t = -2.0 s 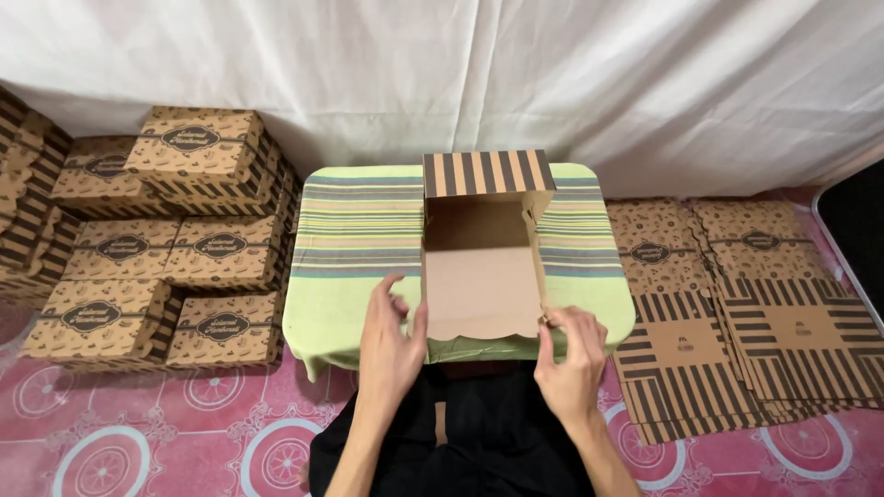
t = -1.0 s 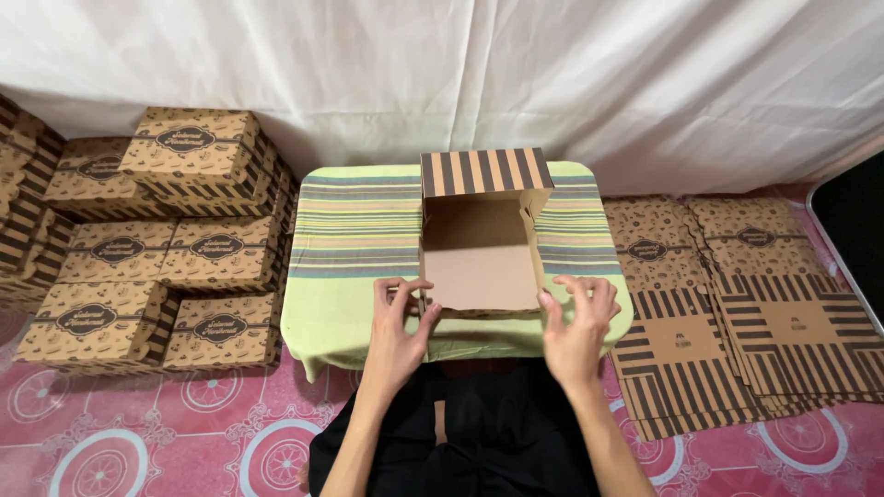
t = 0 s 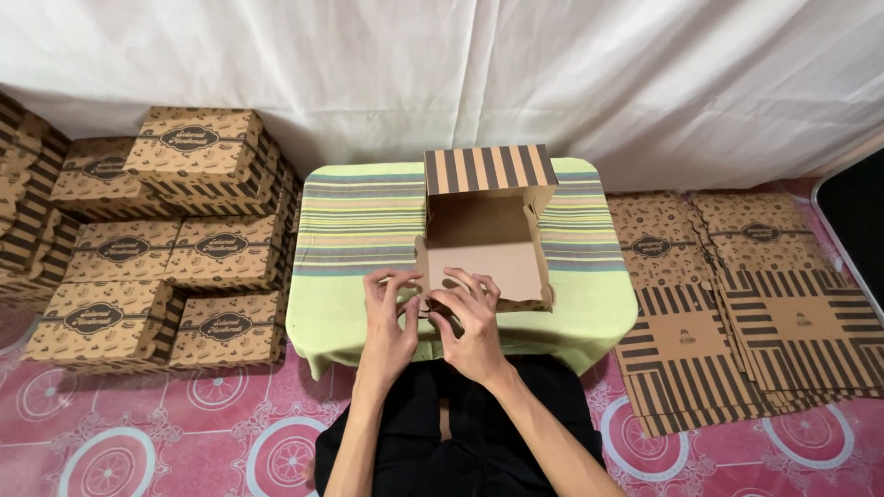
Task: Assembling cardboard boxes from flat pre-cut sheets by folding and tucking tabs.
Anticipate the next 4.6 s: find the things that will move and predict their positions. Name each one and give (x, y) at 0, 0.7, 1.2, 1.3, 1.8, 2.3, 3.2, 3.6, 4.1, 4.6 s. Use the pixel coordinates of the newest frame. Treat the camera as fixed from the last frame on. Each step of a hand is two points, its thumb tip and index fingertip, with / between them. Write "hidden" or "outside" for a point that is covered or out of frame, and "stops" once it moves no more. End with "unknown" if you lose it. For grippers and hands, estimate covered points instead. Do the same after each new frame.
left hand: (416, 299)/(421, 272) (428, 302)/(418, 268) (429, 307)/(418, 270) (429, 307)/(417, 270) (429, 308)/(419, 269) (431, 305)/(419, 268) (432, 306)/(420, 270) (438, 305)/(438, 296) (436, 305)/(435, 304) (438, 305)/(429, 307)
right hand: (426, 308)/(424, 296) (427, 312)/(422, 299) (428, 311)/(421, 299) (427, 311)/(420, 299) (427, 310)/(421, 300) (429, 311)/(421, 299) (435, 305)/(432, 309) (441, 301)/(441, 311) (445, 295)/(444, 307) (546, 282)/(546, 271)

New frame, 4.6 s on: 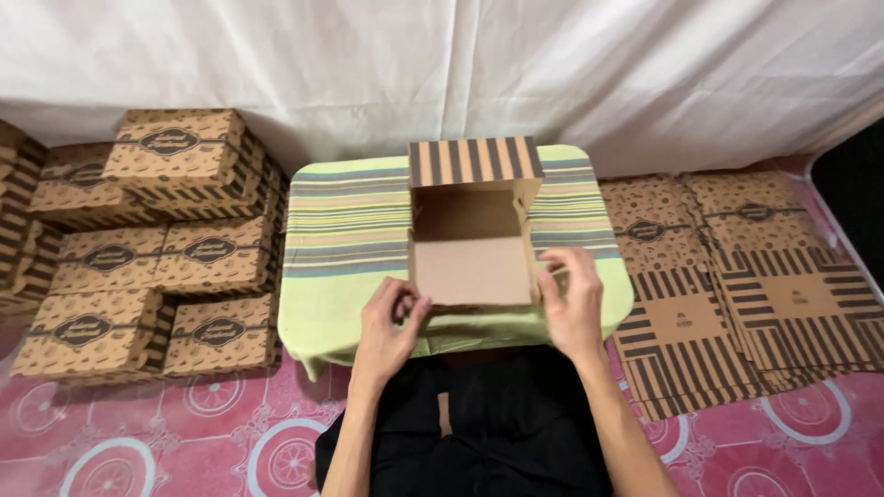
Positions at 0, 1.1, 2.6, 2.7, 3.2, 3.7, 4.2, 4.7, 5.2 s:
left hand: (431, 300)/(422, 301) (533, 304)/(536, 284) (533, 300)/(532, 284) (534, 300)/(533, 288) (531, 303)/(541, 291) (524, 311)/(540, 301) (524, 310)/(541, 291) stops
right hand: (540, 272)/(540, 260) (548, 283)/(537, 290) (533, 304)/(536, 290) (533, 303)/(536, 290) stops

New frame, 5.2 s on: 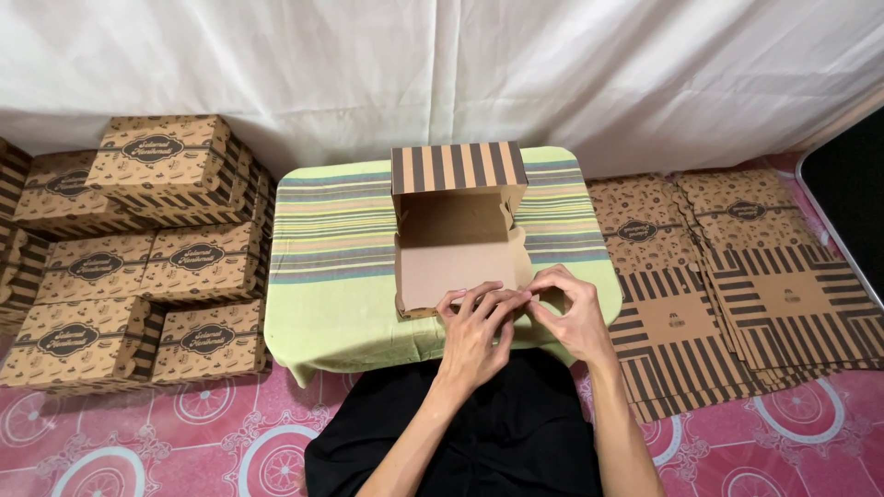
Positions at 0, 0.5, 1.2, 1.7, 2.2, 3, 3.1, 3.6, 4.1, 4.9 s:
left hand: (509, 318)/(531, 298) (513, 320)/(534, 298) (525, 302)/(527, 296) (515, 299)/(512, 262) (517, 298)/(517, 262) (515, 298)/(516, 266) (518, 297)/(516, 266) (522, 299)/(522, 268) (518, 301)/(525, 259) (517, 300)/(517, 258)

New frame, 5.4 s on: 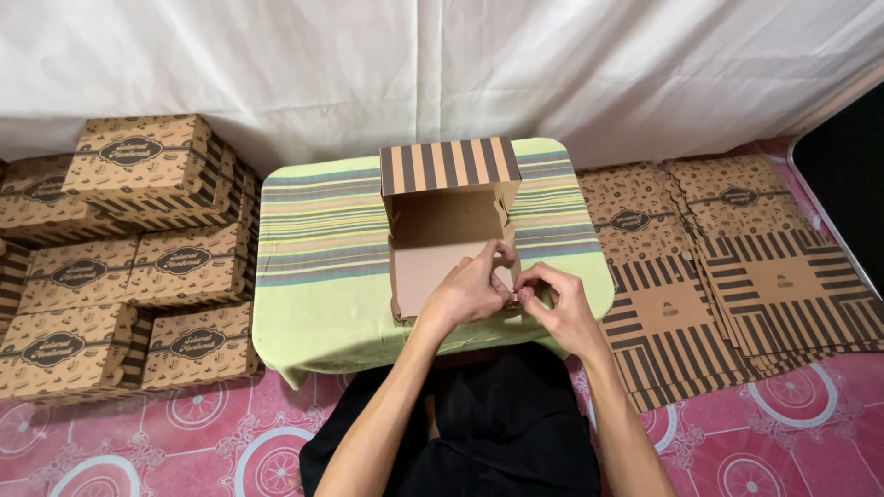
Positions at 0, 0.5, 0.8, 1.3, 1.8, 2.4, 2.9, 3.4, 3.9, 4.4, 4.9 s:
printed brown cardboard box: (450, 233) (456, 234) (481, 226) (499, 243) (493, 250) (446, 235) (454, 244) stops
left hand: (502, 300)/(511, 266) (399, 233)/(383, 205) (359, 241)/(352, 224) (362, 237)/(356, 219) (371, 240)/(374, 228) (394, 258)/(376, 228) (393, 260)/(376, 230) (381, 261)/(373, 231) (401, 288)/(381, 265) (464, 246)/(449, 207) (458, 252)/(442, 208)
right hand: (520, 294)/(514, 294) (520, 288)/(523, 297) (564, 278)/(577, 270) (556, 148)/(553, 114) (541, 160)/(523, 114) (450, 190)/(433, 148) (540, 196)/(514, 179) (518, 293)/(510, 244) (519, 297)/(516, 257) (470, 244)/(462, 202) (485, 250)/(510, 191)

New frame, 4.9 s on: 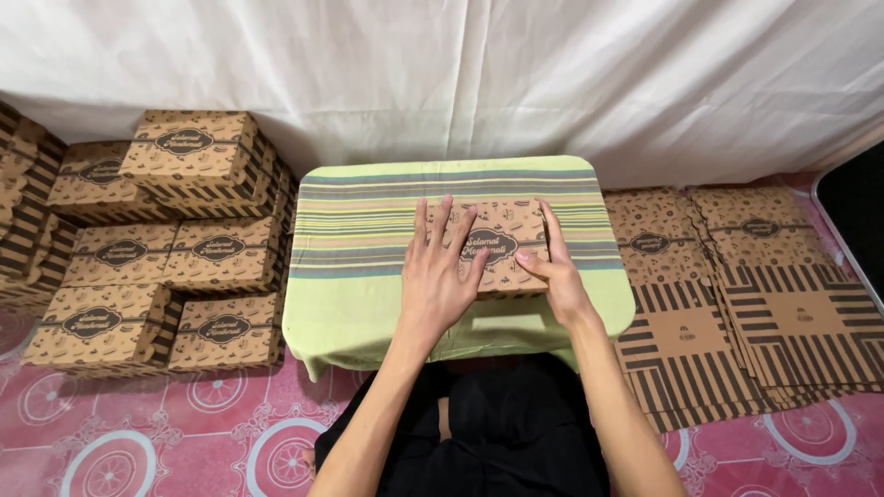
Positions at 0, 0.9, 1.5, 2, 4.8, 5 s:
printed brown cardboard box: (486, 248) (167, 337) (168, 433) (193, 416) (209, 408) (209, 408)
left hand: (487, 251)/(474, 210) (214, 390)/(155, 378) (187, 468)/(175, 451) (208, 449)/(193, 439) (292, 440)/(281, 424) (308, 381)/(292, 370)
right hand: (513, 250)/(539, 197) (532, 323)/(537, 298) (687, 401)/(677, 387) (714, 418)/(703, 410) (632, 383)/(666, 359) (623, 379)/(659, 340)

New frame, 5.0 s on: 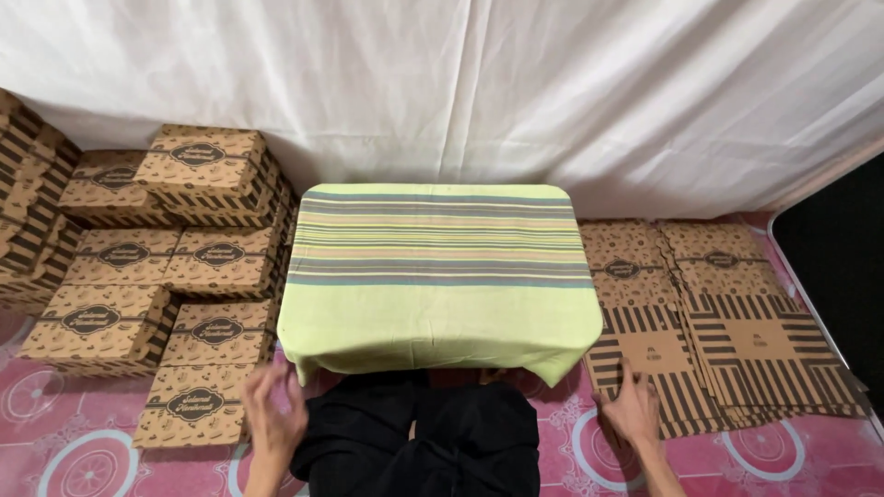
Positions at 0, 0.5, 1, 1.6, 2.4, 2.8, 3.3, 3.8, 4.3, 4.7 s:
flat printed cardboard sheet: (639, 327) (639, 327) (639, 327) (639, 319) (638, 318) (639, 324) (642, 316) (642, 320) (699, 318) (782, 268)
left hand: (294, 378)/(280, 367) (361, 273)/(354, 256) (359, 280)/(354, 263) (355, 273)/(349, 261) (355, 277)/(354, 261) (358, 277)/(355, 262) stops
right hand: (590, 391)/(624, 355) (594, 385)/(629, 357) (586, 387)/(619, 351) (613, 388)/(631, 362) (630, 388)/(623, 377) (644, 428)/(646, 410) (703, 374)/(699, 374) (688, 417)/(681, 384) (743, 382)/(742, 371) (859, 346)/(848, 351)

